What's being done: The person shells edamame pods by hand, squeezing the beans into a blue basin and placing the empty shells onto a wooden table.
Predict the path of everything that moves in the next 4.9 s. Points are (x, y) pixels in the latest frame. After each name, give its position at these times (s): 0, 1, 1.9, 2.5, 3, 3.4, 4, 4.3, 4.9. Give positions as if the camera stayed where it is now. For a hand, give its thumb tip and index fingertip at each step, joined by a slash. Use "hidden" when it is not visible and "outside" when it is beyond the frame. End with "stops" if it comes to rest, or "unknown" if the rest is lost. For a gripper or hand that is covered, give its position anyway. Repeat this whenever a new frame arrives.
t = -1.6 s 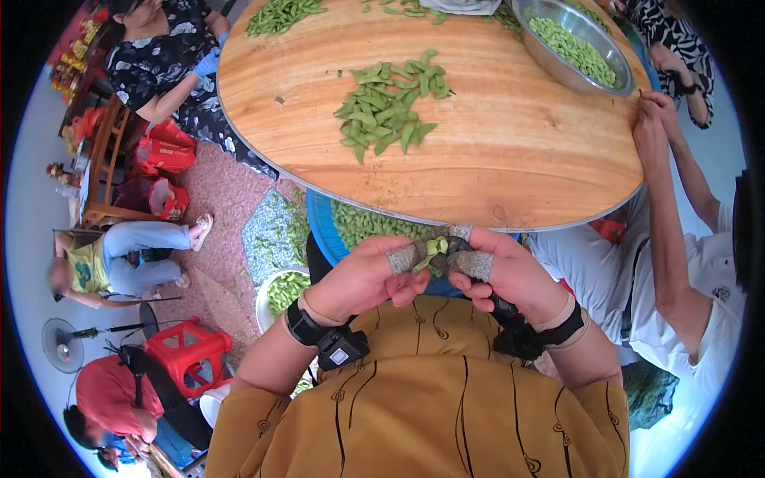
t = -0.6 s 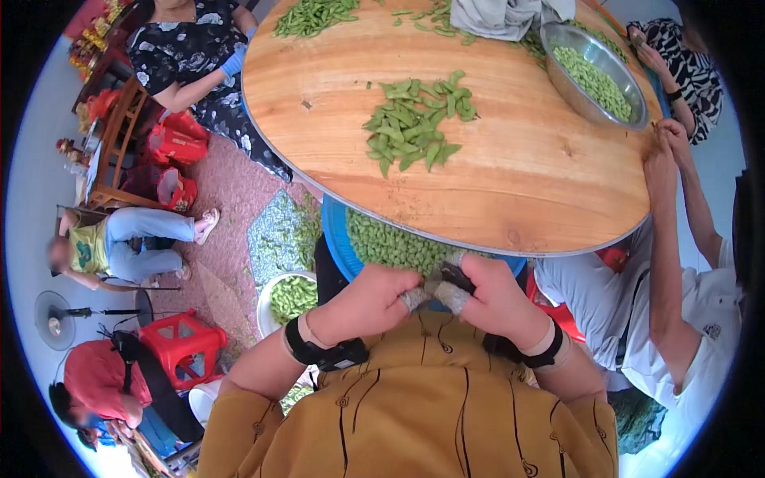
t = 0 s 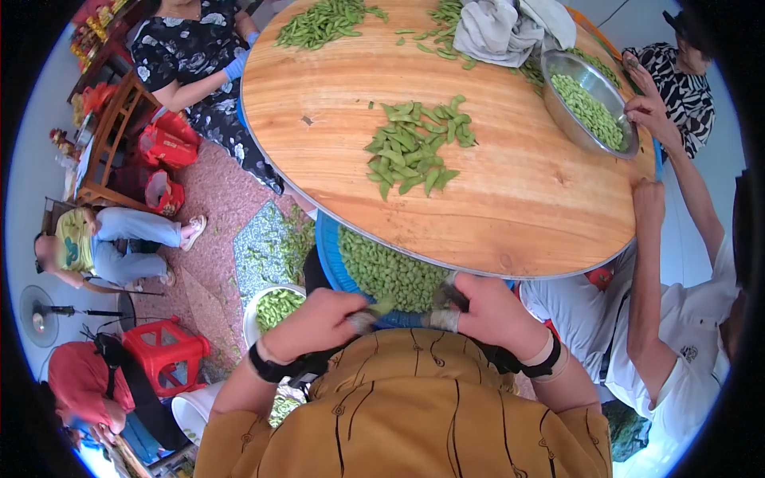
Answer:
green edamame pod: hidden (433, 237) (444, 262) (452, 276) (438, 284) (435, 296) (428, 300) (426, 297) hidden
left hand: (368, 322)/(361, 314) (425, 245)/(437, 249) (439, 275)/(450, 274) (434, 287)/(444, 276) (412, 301)/(422, 286) (426, 298)/(431, 309) (405, 314)/(421, 310) (406, 312)/(421, 281) (298, 324)/(307, 308)
right hand: (441, 314)/(446, 293) (465, 279)/(461, 260) (471, 284)/(464, 261) (470, 292)/(449, 274) (458, 307)/(444, 298) (463, 311)/(447, 306) (450, 308)/(455, 295) (447, 321)/(448, 308) (465, 256)/(475, 244)

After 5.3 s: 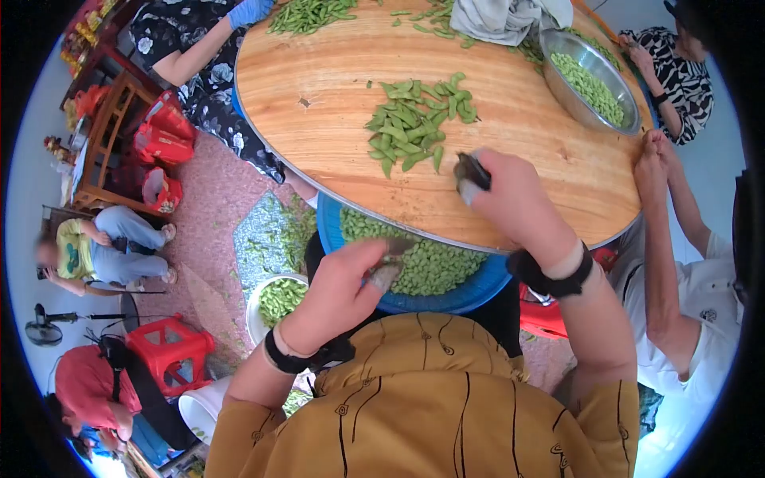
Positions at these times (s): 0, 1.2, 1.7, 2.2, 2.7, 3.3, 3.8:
green edamame pod: (459, 171) (441, 255) (440, 273) (441, 276) (435, 277) (435, 284) (425, 273)
left hand: (389, 276)/(399, 253) (428, 269)/(439, 255) (430, 277)/(423, 273) (427, 286)/(434, 288) (411, 304)/(423, 297) (424, 292)/(429, 300) (420, 268)/(422, 271)
right hand: (473, 181)/(482, 170) (468, 275)/(447, 253) (465, 290)/(447, 280) (469, 281)/(466, 265) (462, 288)/(467, 275) (449, 292)/(442, 284) (443, 282)/(449, 270)

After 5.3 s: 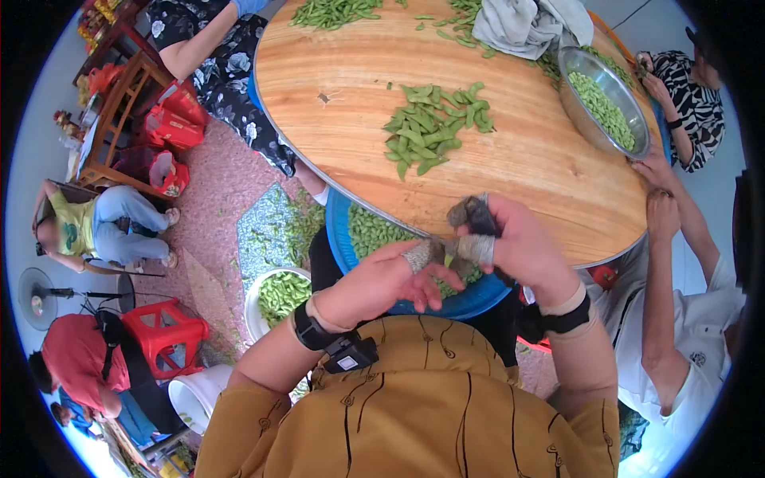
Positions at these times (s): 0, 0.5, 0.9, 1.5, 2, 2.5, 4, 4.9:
green edamame pod: (451, 247) (439, 243) (445, 253) (440, 261) hidden hidden hidden hidden
green edamame pod: (430, 165) (430, 165) (430, 165) (430, 165) (430, 165) (455, 162) (445, 256) (446, 286)
left hand: (429, 247)/(452, 254) (430, 260)/(442, 258) (430, 270)/(438, 271) (422, 258)/(430, 273) (337, 303)/(327, 296) (405, 261)/(408, 241) (438, 271)/(435, 260) (426, 305)/(443, 311)
right hand: (458, 244)/(456, 225) (470, 276)/(451, 250) (463, 276)/(446, 260) (450, 277)/(451, 264) (462, 271)/(466, 256) (473, 174)/(485, 165) (471, 277)/(452, 265) (464, 289)/(468, 274)

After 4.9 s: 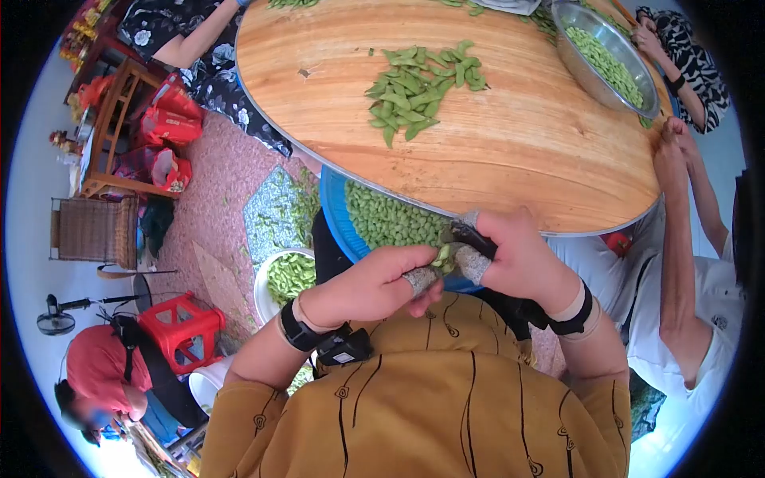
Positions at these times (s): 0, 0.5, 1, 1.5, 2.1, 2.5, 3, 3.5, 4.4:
green edamame pod: (443, 258) (444, 285) hidden hidden hidden hidden hidden hidden hidden
green edamame pod: hidden hidden hidden hidden (442, 177) (455, 200) (444, 217) (452, 230) (443, 253)
left hand: (421, 281)/(440, 287) (420, 300)/(432, 305) (294, 292)/(298, 275) (396, 245)/(400, 229) (425, 209)/(447, 195) (431, 216)/(448, 207) (427, 226)/(431, 217) (448, 248)/(450, 249) (424, 269)/(438, 269)
right hand: (461, 262)/(465, 245) (458, 276)/(461, 262) (459, 235)/(472, 221) (450, 129)/(459, 117) (481, 216)/(466, 184) (479, 224)/(454, 193) (470, 237)/(447, 221) (477, 239)/(467, 229) (458, 261)/(469, 242)

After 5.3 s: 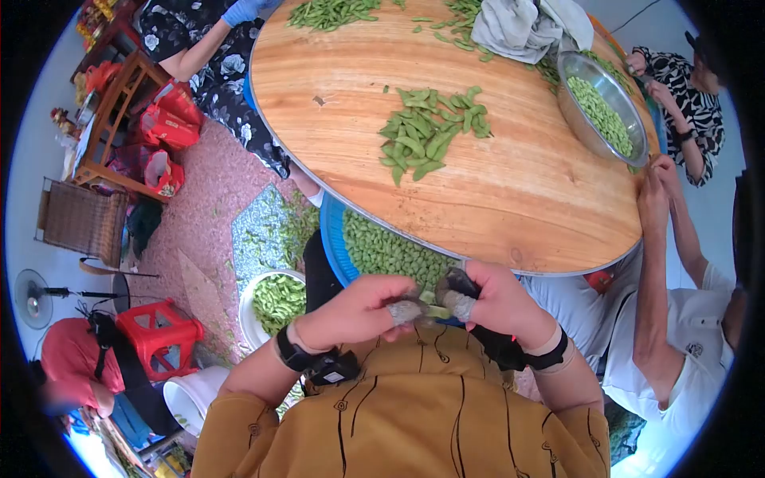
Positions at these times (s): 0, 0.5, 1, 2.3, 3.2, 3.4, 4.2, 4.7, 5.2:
green edamame pod: hidden hidden (437, 233) (458, 272) (446, 283) (436, 285) (426, 305) hidden hidden
green edamame pod: (427, 170) (427, 170) (427, 170) (427, 170) (427, 170) (427, 170) (427, 170) (427, 170) (441, 222)
left hand: (420, 314)/(417, 318) (323, 304)/(312, 289) (403, 259)/(418, 238) (446, 279)/(461, 285) (429, 297)/(438, 300) (417, 300)/(427, 302) (419, 317)/(416, 322) (330, 308)/(321, 296) (412, 247)/(423, 220)
right hand: (442, 305)/(445, 300) (424, 155)/(435, 142) (456, 254)/(459, 235) (480, 291)/(459, 279) (467, 299)/(461, 290) (455, 298)/(465, 284) (434, 314)/(441, 298) (446, 190)/(456, 179) (463, 236)/(464, 222)

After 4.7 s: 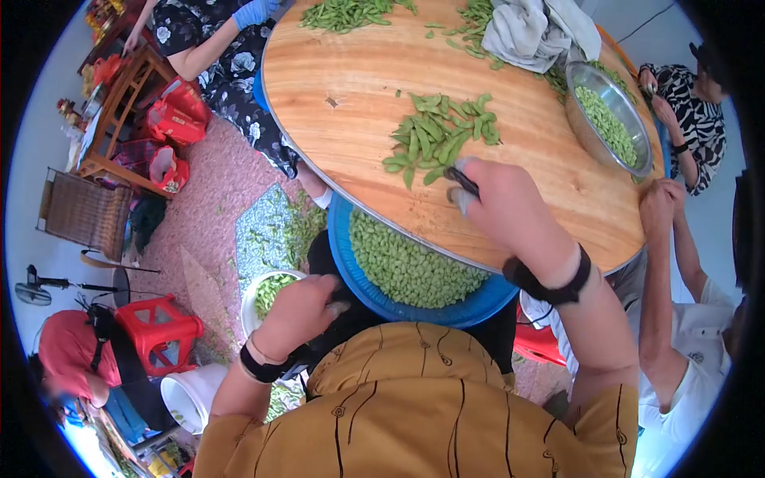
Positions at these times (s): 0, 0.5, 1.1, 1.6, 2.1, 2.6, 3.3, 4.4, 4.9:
green edamame pod: (435, 174) (450, 226) (459, 242) (450, 263) (443, 262) hidden hidden hidden hidden
green edamame pod: hidden hidden hidden hidden hidden hidden (447, 234) (452, 266) (448, 284)
left hand: (337, 308)/(328, 296) (423, 249)/(434, 223) (441, 255)/(451, 246) (437, 254)/(450, 259) (427, 263)/(441, 270) (311, 313)/(300, 305) (444, 259)/(452, 266) (442, 275)/(437, 266) (428, 287)/(438, 291)
right hand: (457, 195)/(467, 184) (472, 240)/(473, 227) (483, 280)/(466, 246) (473, 283)/(463, 258) (459, 286)/(463, 272) (435, 175)/(441, 167) (467, 239)/(456, 229) (469, 282)/(454, 277) (474, 285)/(468, 259)

